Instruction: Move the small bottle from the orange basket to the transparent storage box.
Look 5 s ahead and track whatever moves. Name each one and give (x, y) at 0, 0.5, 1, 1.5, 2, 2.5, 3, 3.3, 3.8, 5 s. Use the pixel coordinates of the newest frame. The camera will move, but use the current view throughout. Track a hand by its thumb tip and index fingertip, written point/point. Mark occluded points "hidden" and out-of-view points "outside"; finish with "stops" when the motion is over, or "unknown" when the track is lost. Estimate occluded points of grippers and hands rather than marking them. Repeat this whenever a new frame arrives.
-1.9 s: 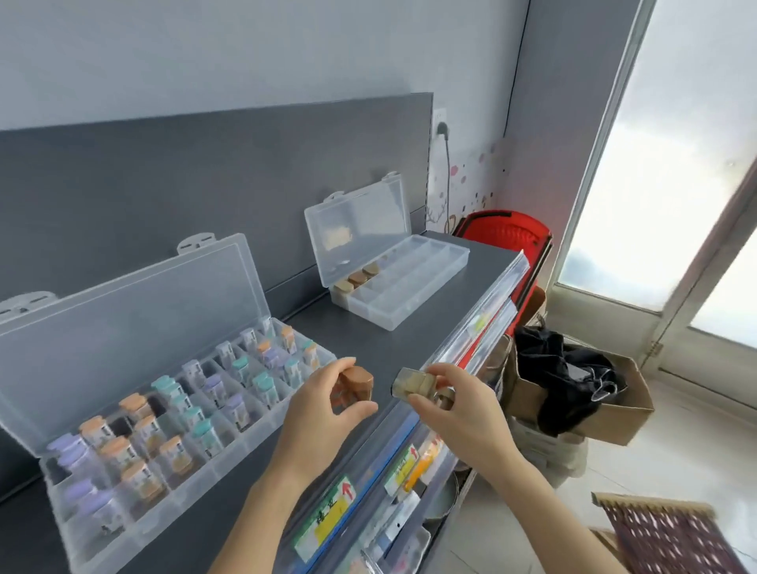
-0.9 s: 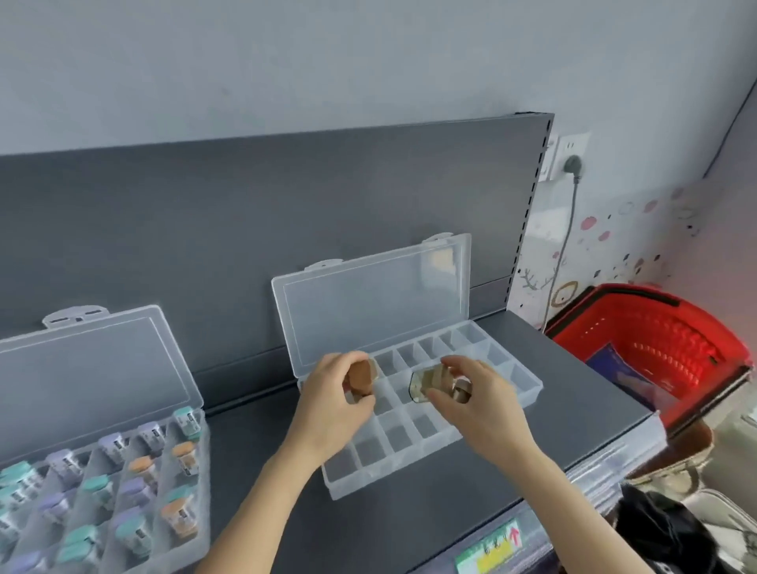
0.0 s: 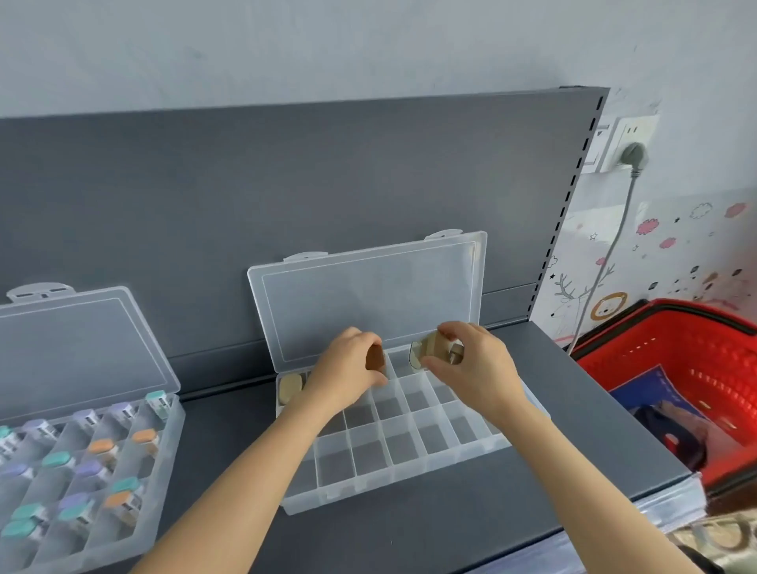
small bottle with beige cap: (429, 350) (423, 348) (406, 360) (407, 362) (407, 362) (407, 362) (407, 362) (407, 362) (407, 362) hidden
small bottle with beige cap: (455, 353) (442, 346) (445, 343) (448, 340) (439, 345) (432, 357) (436, 356) (436, 356) (436, 356) hidden
left hand: (387, 374)/(381, 341) (382, 376)/(378, 344) (365, 378)/(361, 347) (385, 375)/(391, 352) (415, 381)/(411, 351) (408, 381)/(400, 348) (393, 386)/(373, 341) (336, 425)/(308, 375) outside outside
right hand: (427, 354)/(436, 326) (419, 353)/(421, 330) (399, 370)/(404, 354) (439, 326)/(438, 331) (438, 352)/(432, 327) (427, 368)/(428, 355) (419, 366)/(408, 331) (368, 395)/(355, 368) outside/(75, 531) outside

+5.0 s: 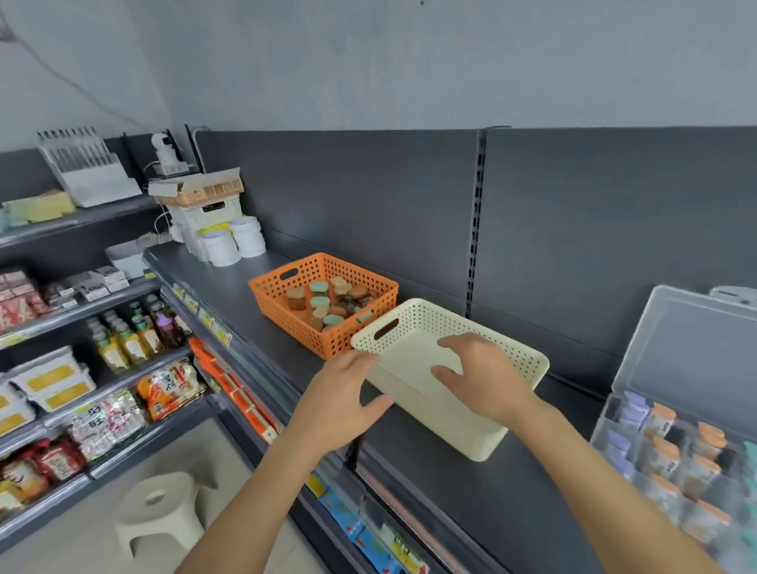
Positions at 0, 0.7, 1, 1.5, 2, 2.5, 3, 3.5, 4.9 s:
small bottle with tan cap: (296, 297) (296, 297) (299, 298) (304, 300) (302, 290) (297, 281) (300, 279) (343, 273) outside
small bottle with green cap: (319, 304) (319, 304) (319, 304) (319, 304) (319, 304) (316, 304) (322, 287) (362, 290) outside
small bottle with green cap: hidden hidden hidden hidden (330, 278) hidden hidden hidden outside
left hand: (393, 389)/(381, 345) (319, 296)/(323, 274) (302, 287)/(314, 264) (296, 290)/(307, 283) (296, 288)/(303, 278) (294, 277)/(303, 261) (296, 276)/(306, 261) (339, 273)/(347, 255) outside
right hand: (432, 364)/(437, 334) (354, 294)/(358, 288) (343, 303)/(349, 294) (354, 293)/(352, 298) (322, 277)/(329, 267) (311, 298)/(323, 291) (308, 285)/(325, 281) (345, 285)/(368, 285) outside

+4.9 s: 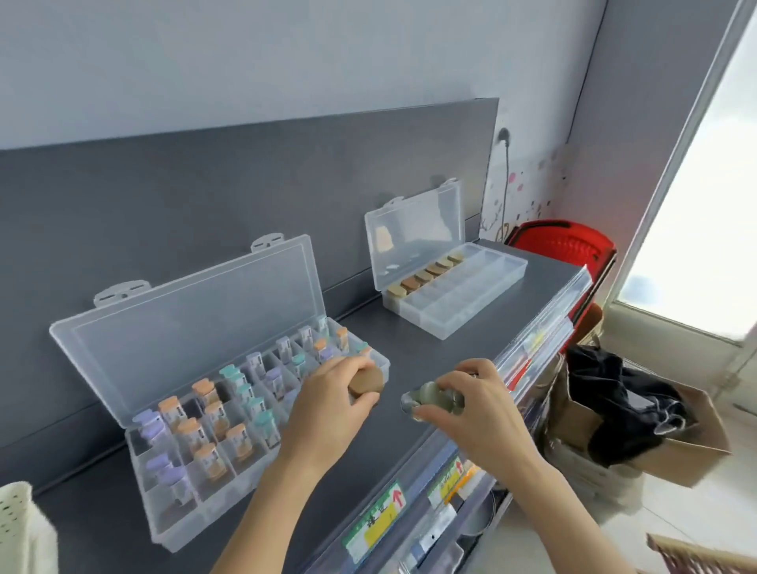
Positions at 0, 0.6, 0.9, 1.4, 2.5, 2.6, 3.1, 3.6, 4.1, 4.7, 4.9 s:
small bottle with tan cap: (365, 381) (469, 300) (474, 275) (466, 254) (465, 250) (466, 248) (479, 237) (475, 238) (476, 242) (496, 236) (497, 246)
small bottle with green cap: (426, 400) (509, 316) (528, 280) (503, 251) (469, 249) stops
small bottle with green cap: (452, 401) (538, 312) (550, 273) (521, 244) hidden hidden (490, 225) (482, 228) (482, 240) stops
left hand: (375, 391)/(377, 365) (475, 308)/(472, 288) (475, 280)/(474, 264) (477, 259)/(462, 248) (475, 252)/(455, 242) (475, 250)/(456, 239) (481, 240)/(468, 226) (473, 241)/(462, 226) (479, 245)/(464, 228) (506, 238)/(487, 229) (509, 249)/(490, 244)
right hand: (416, 408)/(430, 387) (507, 316)/(513, 305) (525, 280)/(524, 272) (502, 252)/(504, 248) (464, 242)/(479, 242) (474, 234)/(471, 240) (486, 228)/(481, 227) (482, 234)/(470, 225) (478, 252)/(477, 248) (491, 232)/(480, 235) (497, 230)/(486, 233)

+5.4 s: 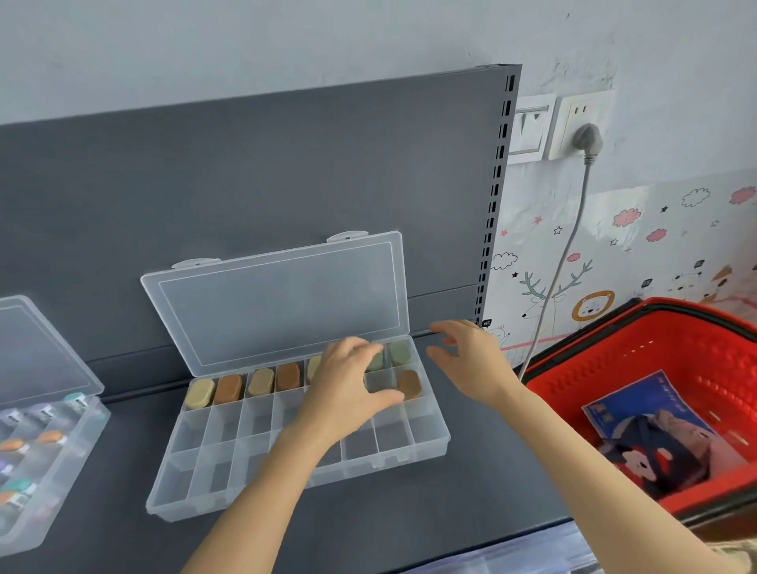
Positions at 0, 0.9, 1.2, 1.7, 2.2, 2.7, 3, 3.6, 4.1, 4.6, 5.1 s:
left hand: (404, 386)/(384, 338) outside outside outside unknown
right hand: (433, 345)/(430, 321) (133, 515)/(138, 468) outside outside outside outside outside outside outside outside outside

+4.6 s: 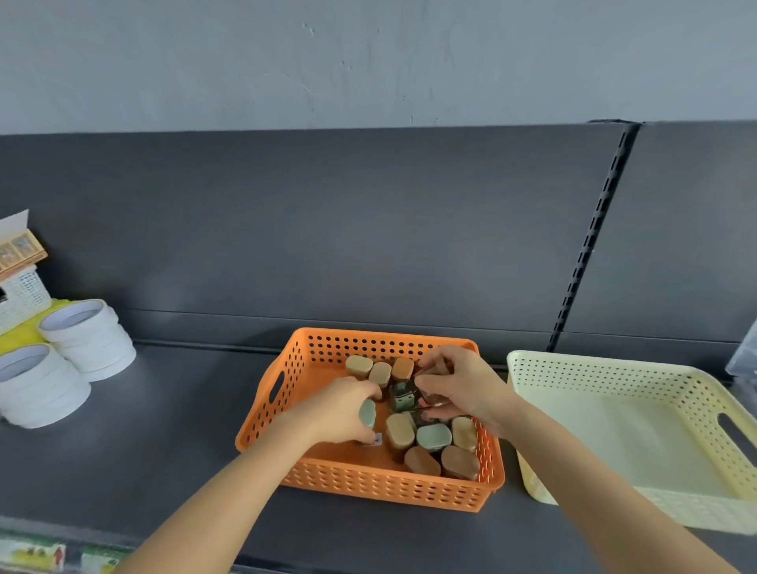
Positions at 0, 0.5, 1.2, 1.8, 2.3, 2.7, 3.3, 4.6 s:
small bottle with green cap: (367, 413) hidden hidden hidden hidden (412, 377) (691, 443) hidden
small bottle with beige cap: (400, 431) (399, 429) (369, 414) (352, 404) (365, 379) (425, 370) outside outside
small bottle with green cap: (402, 395) (402, 395) (402, 395) (393, 402) (419, 357) (507, 369) outside outside
small bottle with brown cap: (433, 376) (442, 375) hidden hidden (443, 381) (535, 400) outside outside
left hand: (378, 433)/(384, 384) (399, 449)/(404, 403) (374, 426)/(383, 386) (361, 417)/(365, 374) (378, 398)/(380, 355) (439, 390)/(444, 339) outside outside
right hand: (415, 381)/(415, 365) (427, 380)/(424, 366) (409, 375)/(428, 389) (383, 392)/(397, 380) (422, 350)/(437, 346) (522, 361)/(513, 378) outside outside

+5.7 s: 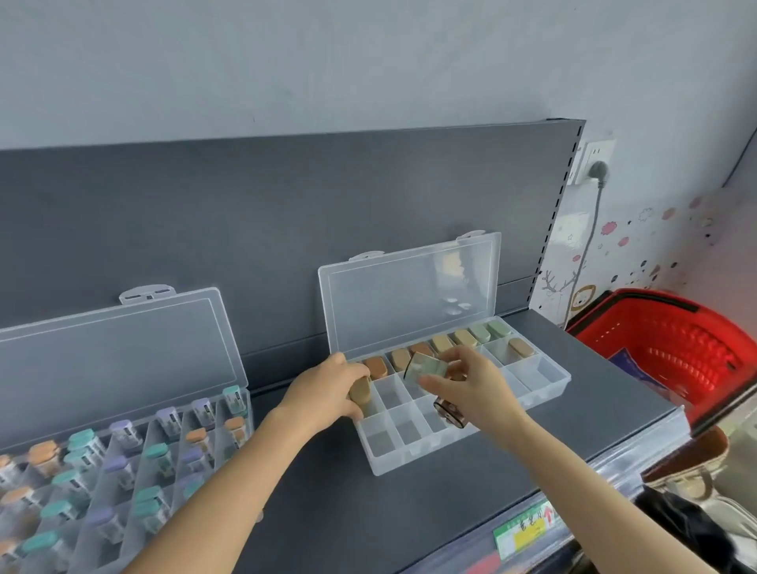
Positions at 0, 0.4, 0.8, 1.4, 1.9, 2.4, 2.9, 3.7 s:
small bottle with green cap: hidden hidden hidden hidden (369, 371) (400, 358) (400, 352) (417, 382)
small bottle with green cap: (425, 370) (406, 377) (400, 383) (394, 393) (394, 393) (394, 393) (394, 393) hidden
small bottle with brown cap: (451, 411) (434, 402) (436, 390) (440, 372) (443, 359) (449, 371) (441, 376) (440, 375)
left hand: (364, 408)/(370, 372) (355, 418)/(370, 374) (344, 430)/(369, 378) (344, 412)/(339, 400) (386, 381)/(388, 360) (414, 371)/(402, 357) (416, 352)/(410, 343) (430, 395)/(421, 356)
right hand: (419, 373)/(434, 359) (401, 377)/(406, 349) (392, 393)/(402, 373) (384, 371)/(399, 362) (435, 354)/(430, 346) (440, 367)/(444, 351) (439, 386)/(424, 362) (451, 362)/(445, 346)

